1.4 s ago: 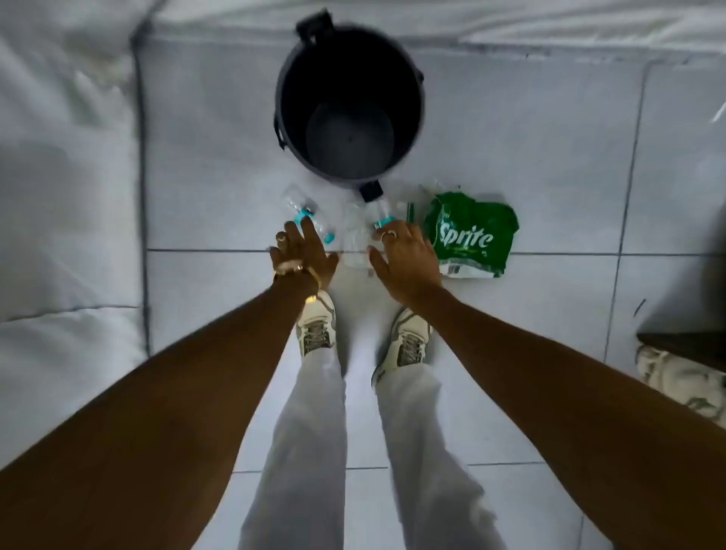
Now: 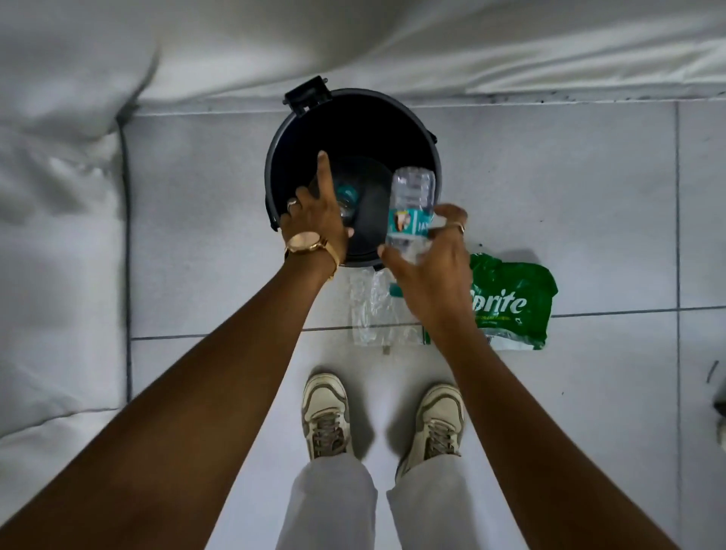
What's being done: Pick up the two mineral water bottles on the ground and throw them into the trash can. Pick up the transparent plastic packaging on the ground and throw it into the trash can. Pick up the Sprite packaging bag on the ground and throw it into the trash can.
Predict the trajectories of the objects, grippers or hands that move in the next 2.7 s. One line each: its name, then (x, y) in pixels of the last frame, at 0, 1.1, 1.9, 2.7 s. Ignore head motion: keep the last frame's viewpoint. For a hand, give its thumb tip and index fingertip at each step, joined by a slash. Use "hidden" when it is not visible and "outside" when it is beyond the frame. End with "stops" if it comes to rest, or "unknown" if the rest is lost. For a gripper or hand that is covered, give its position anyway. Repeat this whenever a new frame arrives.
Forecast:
small clear water bottle with teal label: (410, 221) (337, 197) hidden hidden
transparent plastic bag: (382, 308) (395, 300) (362, 201) (343, 202)
left hand: (346, 222)/(318, 150) (384, 328)/(374, 310) (357, 222)/(334, 178) (468, 303)/(451, 295)
right hand: (384, 247)/(428, 211) (414, 337)/(427, 305) (415, 223)/(411, 207) (491, 327)/(478, 336)

